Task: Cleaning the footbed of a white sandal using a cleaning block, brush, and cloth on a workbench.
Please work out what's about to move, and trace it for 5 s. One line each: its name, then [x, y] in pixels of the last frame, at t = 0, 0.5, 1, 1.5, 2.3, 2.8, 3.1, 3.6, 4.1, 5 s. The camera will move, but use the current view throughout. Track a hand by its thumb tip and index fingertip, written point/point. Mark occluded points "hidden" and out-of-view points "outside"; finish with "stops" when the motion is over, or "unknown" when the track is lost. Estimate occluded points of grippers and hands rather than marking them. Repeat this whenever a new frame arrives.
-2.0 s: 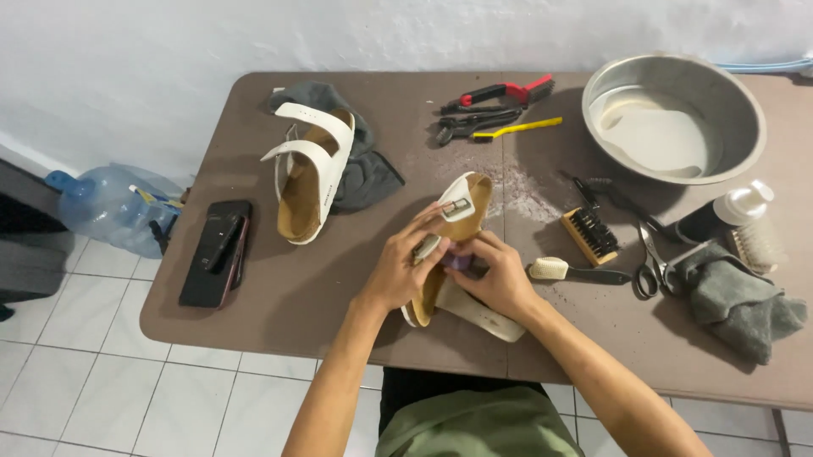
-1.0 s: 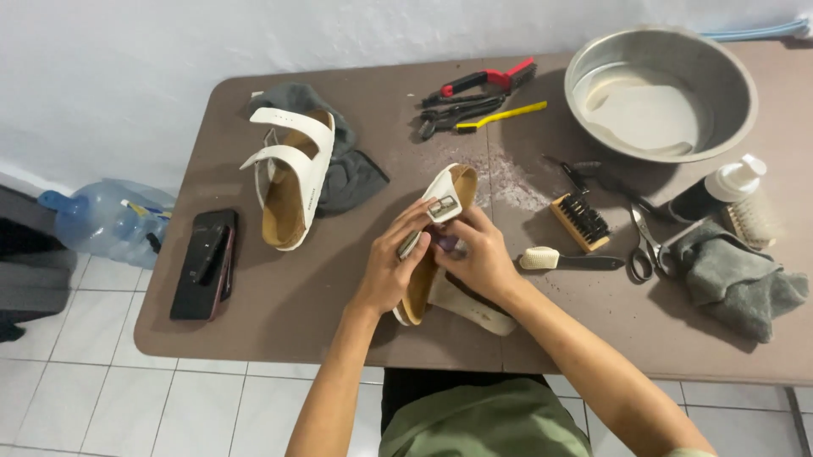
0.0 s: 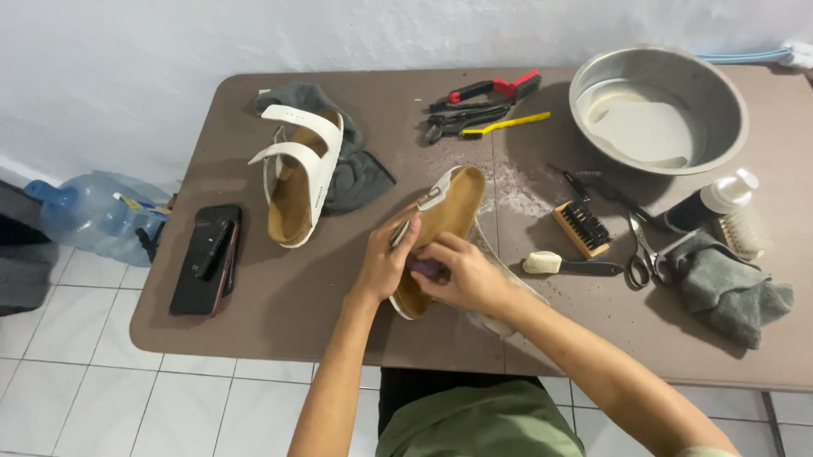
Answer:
white sandal with tan footbed: [440, 241] [442, 240] [441, 233] [444, 244] [454, 242] [455, 248] [456, 250] [449, 244] [462, 235] [453, 226]
purple cleaning block: [427, 267] [423, 270] [416, 243] [434, 281] [430, 265] [442, 292] [439, 300] [430, 289] [427, 241] [424, 273]
left hand: [422, 219]/[436, 206] [422, 213]/[442, 201] [397, 215]/[425, 202] [397, 214]/[425, 211] [425, 227]/[435, 213] [428, 228]/[440, 212] [430, 231]/[444, 215] [432, 219]/[430, 205] [444, 292]/[405, 237] [440, 299]/[397, 234]
right hand: [416, 278]/[419, 261] [414, 278]/[426, 272] [408, 255]/[424, 247] [430, 290]/[436, 278] [424, 275]/[427, 259] [433, 307]/[429, 295] [435, 317]/[432, 306] [426, 299]/[424, 284] [431, 246]/[420, 235] [427, 287]/[406, 275]

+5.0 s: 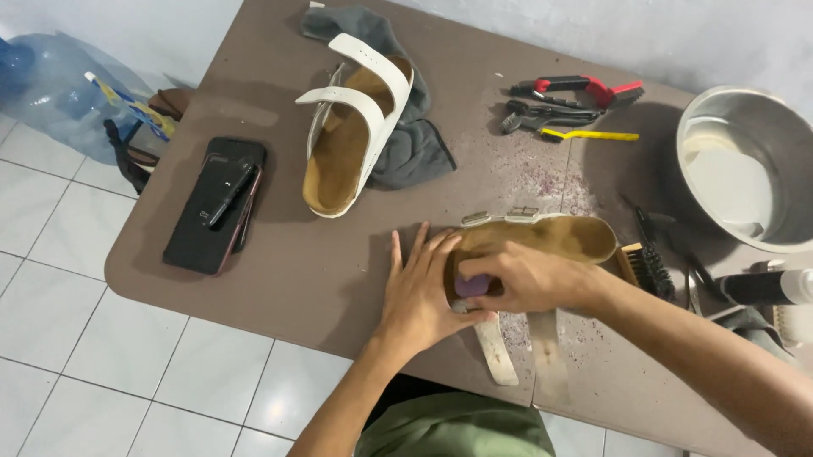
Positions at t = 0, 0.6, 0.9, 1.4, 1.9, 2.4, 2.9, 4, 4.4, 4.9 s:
white sandal with tan footbed: [526, 246] [521, 249] [525, 252] [579, 263] [624, 243] [671, 230] [638, 204] [561, 190] [595, 203] [608, 219]
purple cleaning block: [473, 286] [498, 277] [501, 274] [514, 245] [524, 238] [507, 214] [515, 211] [488, 200] [495, 194] hidden
left hand: [488, 321]/[458, 236] [490, 316]/[456, 240] [472, 296]/[481, 247] [534, 268]/[542, 214] [630, 214]/[647, 192] [718, 173]/[713, 164] [691, 117]/[694, 134] [576, 88]/[615, 106] [620, 122]/[647, 141] [650, 132]/[666, 152]
right hand: [474, 303]/[451, 281] [492, 300]/[481, 278] [491, 290]/[490, 264] [522, 258]/[551, 272] [539, 240]/[546, 245] [523, 228]/[537, 217] [532, 223]/[542, 219] [506, 217]/[518, 207] [506, 212]/[516, 203] [498, 251]/[513, 213]

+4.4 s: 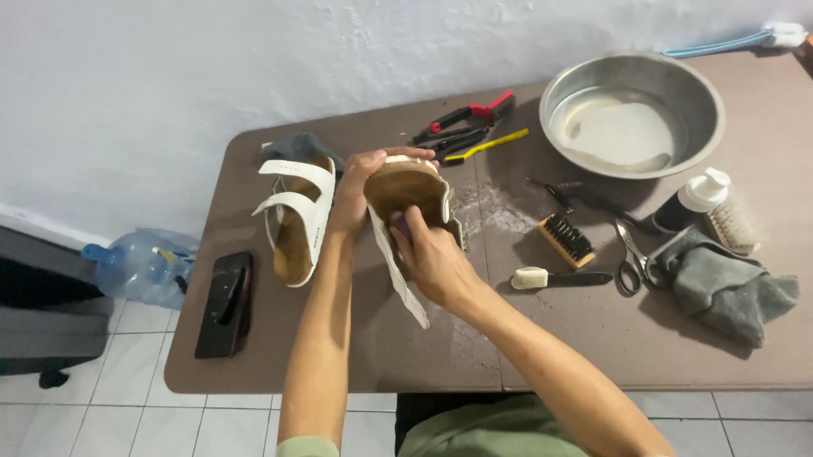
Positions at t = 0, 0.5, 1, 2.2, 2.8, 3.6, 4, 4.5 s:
white sandal with tan footbed: [410, 207] [428, 213] [408, 210] [409, 204] [402, 213] [408, 227] [403, 227] [412, 217]
purple cleaning block: [400, 223] hidden hidden hidden [488, 279] stops
wooden block brush with black bristles: [567, 241] [567, 241] [567, 241] [567, 241] [566, 234] [397, 190] [396, 205] [417, 199]
left hand: [384, 154]/[428, 154] [409, 151]/[450, 154] [373, 149]/[413, 148] [369, 145]/[404, 146] [357, 155]/[394, 150] [360, 151]/[398, 144] [359, 152]/[398, 148] [372, 149]/[402, 142]
right hand: [389, 234]/[400, 225] [412, 265]/[416, 232] [417, 259]/[424, 248] [427, 247]/[429, 214] [569, 256]/[596, 222] [389, 214]/[406, 184] [390, 229]/[399, 193] [411, 224]/[426, 194]

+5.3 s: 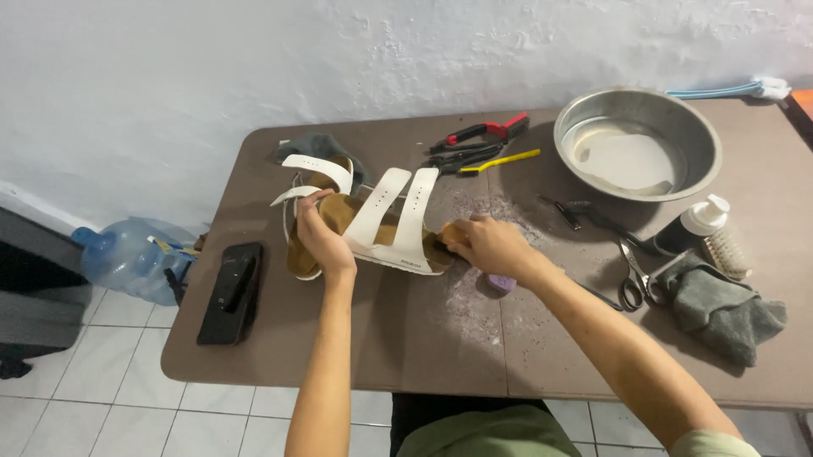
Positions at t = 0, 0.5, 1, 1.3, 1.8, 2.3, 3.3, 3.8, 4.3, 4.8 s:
white sandal with tan footbed: [382, 232] [383, 234] [397, 231] [404, 231] [406, 228] [398, 238] [391, 268] [388, 283] [377, 296] [380, 292]
wooden block brush with black bristles: [455, 237] [444, 248] [477, 219] [474, 221] [464, 264] [469, 235] [428, 262] [444, 260] [458, 258] [458, 255]
left hand: [302, 199]/[327, 192] [309, 205]/[331, 195] [320, 199]/[345, 190] [331, 193]/[355, 186] [338, 195]/[363, 187] [325, 215]/[352, 203] [317, 279]/[346, 250] [315, 308]/[339, 275] [307, 335]/[327, 300] [304, 326]/[328, 293]
right hand: [452, 248]/[458, 229] [438, 259]/[440, 239] [474, 233]/[472, 211] [476, 237]/[475, 215] [450, 271]/[455, 261] [456, 255]/[460, 237] [442, 281]/[422, 256] [457, 269]/[453, 258] [464, 273]/[462, 253] [451, 274]/[446, 257]

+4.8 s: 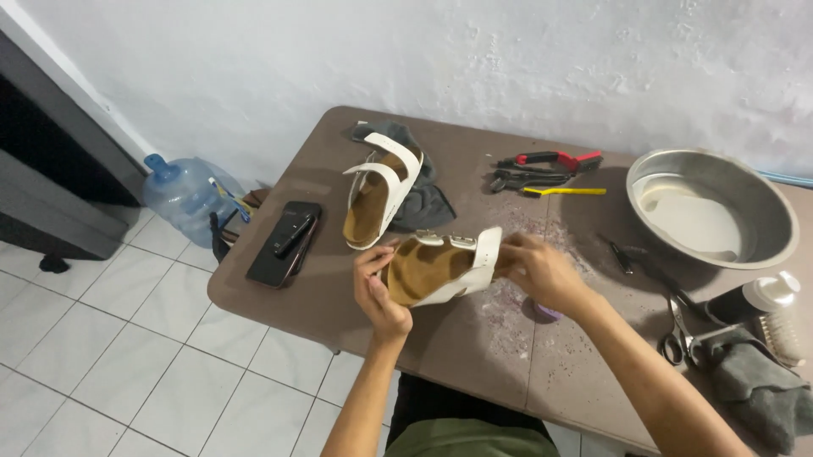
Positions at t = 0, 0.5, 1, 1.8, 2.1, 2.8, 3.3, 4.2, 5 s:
white sandal with tan footbed: [440, 268] [444, 224] [431, 219] [427, 237] [426, 244] [418, 250] [418, 264] [439, 302] [485, 297]
wooden block brush with black bristles: [507, 260] [487, 262] [475, 260] [482, 259] [501, 245] [474, 269] [498, 253] [542, 255] [542, 255]
left hand: [366, 279]/[390, 257] [396, 167]/[420, 172] [374, 161]/[400, 168] [365, 199]/[387, 203] [355, 212]/[377, 214] [348, 225]/[373, 224] [337, 257]/[362, 248] [394, 348]/[407, 318] [469, 347]/[473, 325]
right hand: [495, 276]/[494, 260] [482, 274]/[482, 256] [468, 273]/[468, 256] [480, 272]/[479, 252] [498, 258]/[498, 236] [470, 285]/[470, 263] [498, 266]/[492, 242] [518, 292]/[491, 288] [472, 352]/[532, 296]

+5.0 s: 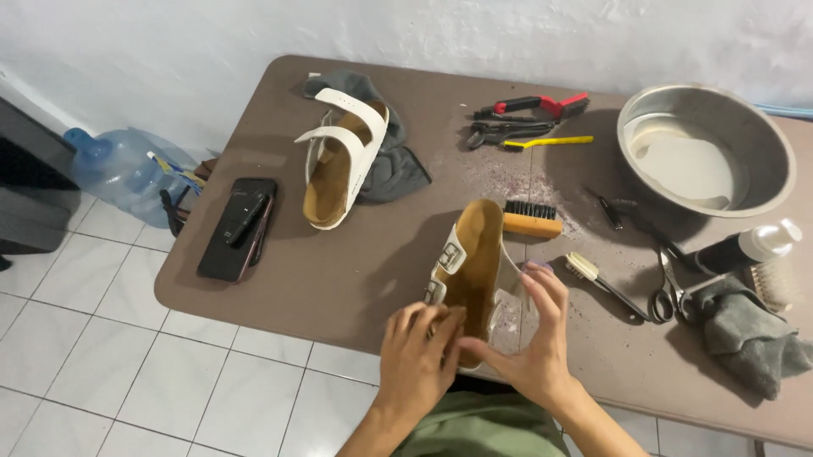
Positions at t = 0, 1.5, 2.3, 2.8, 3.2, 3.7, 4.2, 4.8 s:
white sandal with tan footbed: [473, 279] [471, 282] [451, 271] [435, 266] [435, 270] [437, 268] [441, 269] [454, 271]
purple cleaning block: hidden hidden [536, 275] [517, 250] [453, 266] [440, 258] [438, 255] [455, 253]
left hand: [458, 334]/[461, 310] [440, 291]/[438, 249] [416, 256]/[441, 227] [419, 262]/[460, 239] [439, 266]/[461, 234] [429, 241]/[443, 212] [440, 246]/[455, 218] [456, 251]/[468, 224]
right hand: [463, 341]/[527, 278] [561, 283]/[559, 277] [553, 277]/[555, 255] [509, 263]/[519, 235] [442, 281]/[454, 250] [432, 269]/[447, 240] [426, 264]/[445, 250] [444, 261]/[462, 245]

